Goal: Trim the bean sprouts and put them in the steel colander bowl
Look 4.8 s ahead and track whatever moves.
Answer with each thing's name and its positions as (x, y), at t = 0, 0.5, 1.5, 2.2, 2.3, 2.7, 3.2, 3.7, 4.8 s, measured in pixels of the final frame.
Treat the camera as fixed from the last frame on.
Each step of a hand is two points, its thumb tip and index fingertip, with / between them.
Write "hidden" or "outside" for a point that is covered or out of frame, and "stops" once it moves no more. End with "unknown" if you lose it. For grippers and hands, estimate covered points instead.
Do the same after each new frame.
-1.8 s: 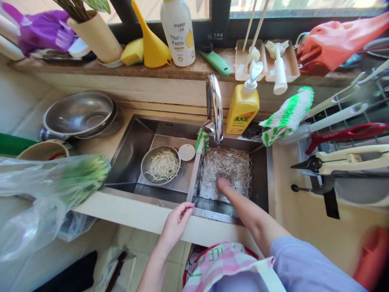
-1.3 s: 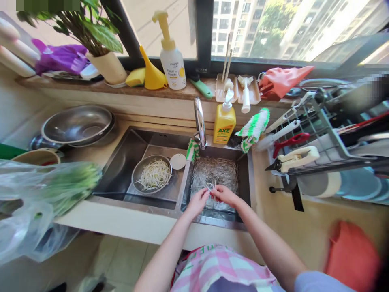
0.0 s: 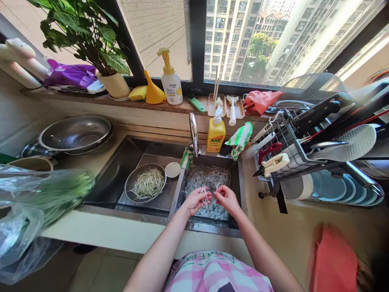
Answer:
small bunch of bean sprouts: (205, 195) (208, 195) (210, 199) (209, 204) (207, 200) (203, 192) (205, 192) (206, 191) (203, 187)
left hand: (209, 194)/(208, 189) (210, 194)/(211, 188) (217, 200)/(216, 199) (216, 197)/(214, 203) (213, 193)/(213, 196) (204, 187)/(204, 186) (205, 187)/(204, 186) (207, 186)/(205, 185) (197, 181)/(200, 180)
right hand: (214, 192)/(217, 193) (213, 197)/(211, 197) (218, 190)/(216, 191) (214, 191)/(213, 193) (218, 187)/(217, 187) (216, 198)/(216, 199) (216, 195)/(216, 197) (211, 198)/(210, 199) (213, 205)/(215, 207)

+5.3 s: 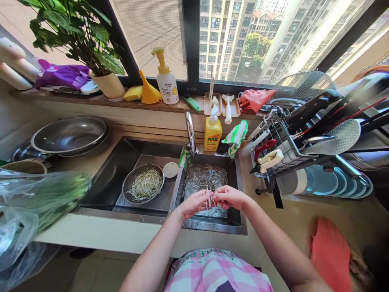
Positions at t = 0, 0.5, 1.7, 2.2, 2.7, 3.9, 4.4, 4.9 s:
small bunch of bean sprouts: (210, 200) (172, 192) hidden hidden hidden hidden hidden hidden
left hand: (209, 195)/(213, 196) (175, 189)/(175, 186) (195, 197)/(199, 195) (206, 211)/(206, 210) (203, 208)/(204, 204) (212, 186)/(215, 187) (213, 188)/(214, 184) (210, 188)/(212, 184)
right hand: (213, 197)/(219, 202) (213, 190)/(214, 196) (209, 203)/(210, 203) (201, 184)/(201, 182) (201, 191)/(202, 192) (212, 195)/(212, 194) (211, 191)/(210, 185) (212, 191)/(212, 192)

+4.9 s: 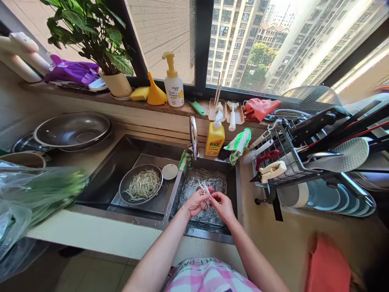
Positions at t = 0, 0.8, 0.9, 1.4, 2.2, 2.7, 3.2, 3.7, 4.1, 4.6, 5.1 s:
handful of bean sprouts: (205, 193) (208, 192) (208, 192) (208, 191) (208, 201) (208, 199) stops
left hand: (209, 194)/(211, 190) (214, 208)/(216, 193) (214, 206)/(214, 193) (216, 195)/(213, 194) (214, 205)/(214, 206) (213, 204)/(211, 206) (212, 203)/(210, 205) (215, 204)/(212, 205) stops
right hand: (210, 197)/(210, 199) (213, 195)/(213, 198) (214, 194)/(215, 197) (215, 197)/(215, 199) (221, 192)/(211, 186) (218, 194)/(213, 194) (219, 190)/(218, 190) (218, 193)/(216, 194) (221, 190)/(216, 189) (216, 195)/(211, 192) (216, 195)/(215, 196)

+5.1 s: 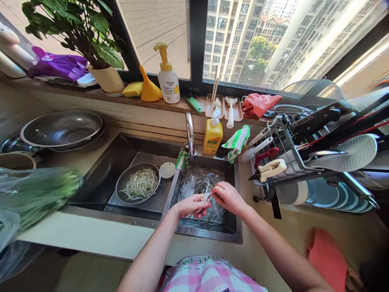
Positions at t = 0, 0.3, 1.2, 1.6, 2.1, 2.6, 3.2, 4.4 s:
handful of bean sprouts: (206, 197) (206, 197) (206, 206) (206, 199) (204, 193) (205, 200) (204, 194) (207, 199)
left hand: (210, 204)/(210, 207) (209, 207)/(208, 209) (212, 212)/(205, 214) (211, 206)/(208, 209) (208, 200)/(207, 201) (208, 204)/(208, 205) (211, 203)/(210, 202) (212, 204)/(215, 190)
right hand: (214, 194)/(213, 196) (220, 187)/(215, 184) (215, 194)/(213, 195) (218, 179)/(216, 181) (212, 190)/(210, 187) (210, 198)/(210, 199) (214, 192)/(215, 190) (208, 194)/(211, 198)

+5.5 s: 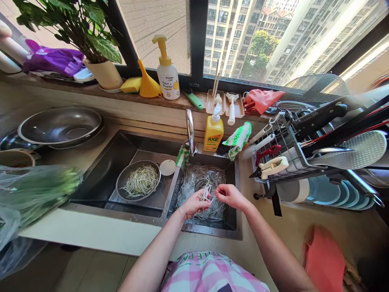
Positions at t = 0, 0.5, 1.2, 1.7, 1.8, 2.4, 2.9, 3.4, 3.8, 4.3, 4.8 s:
handful of bean sprouts: (205, 194) (197, 185) (188, 185) (200, 191) (200, 192) (205, 195) (198, 193) (195, 189) (196, 192) (197, 194) (193, 194)
left hand: (212, 204)/(210, 197) (201, 187)/(202, 181) (191, 182)/(190, 178) (208, 191)/(205, 187) (207, 191)/(205, 187) (210, 197)/(211, 192) (199, 185)/(201, 184) (196, 182)/(197, 182) (194, 183)/(196, 183) (196, 184)/(197, 192) (192, 185)/(194, 191)
right hand: (216, 194)/(217, 196) (211, 198)/(209, 196) (224, 204)/(224, 202) (212, 198)/(212, 197) (214, 194)/(213, 192) (215, 185)/(213, 187) (216, 191)/(218, 192) (205, 207)/(207, 210) (211, 208)/(212, 210) (209, 193)/(206, 188) (221, 188)/(222, 190)

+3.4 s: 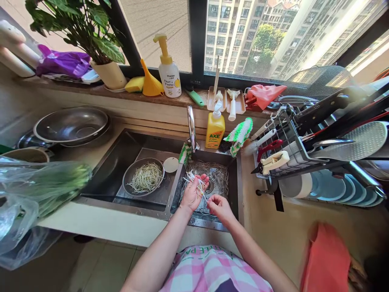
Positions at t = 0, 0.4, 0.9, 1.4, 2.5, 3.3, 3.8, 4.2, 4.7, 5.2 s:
handful of bean sprouts: (197, 184) (197, 187) (199, 189) (195, 188) (202, 186) (200, 188) (203, 187) (204, 187) (207, 192) (207, 190)
left hand: (198, 178)/(199, 177) (196, 178)/(198, 178) (197, 178)/(198, 187) (194, 180)/(195, 185) (203, 188)/(208, 186) (198, 180)/(201, 180) (205, 185)/(209, 184) (210, 190)/(211, 185) (205, 184)/(207, 184) (211, 192)/(212, 188)
right hand: (207, 202)/(209, 204) (212, 202)/(213, 204) (210, 188)/(207, 183) (222, 183)/(224, 185) (207, 190)/(209, 197) (221, 191)/(222, 194) (208, 192)/(208, 192) (209, 191)/(209, 193) (212, 201)/(212, 200) (216, 191)/(216, 193)

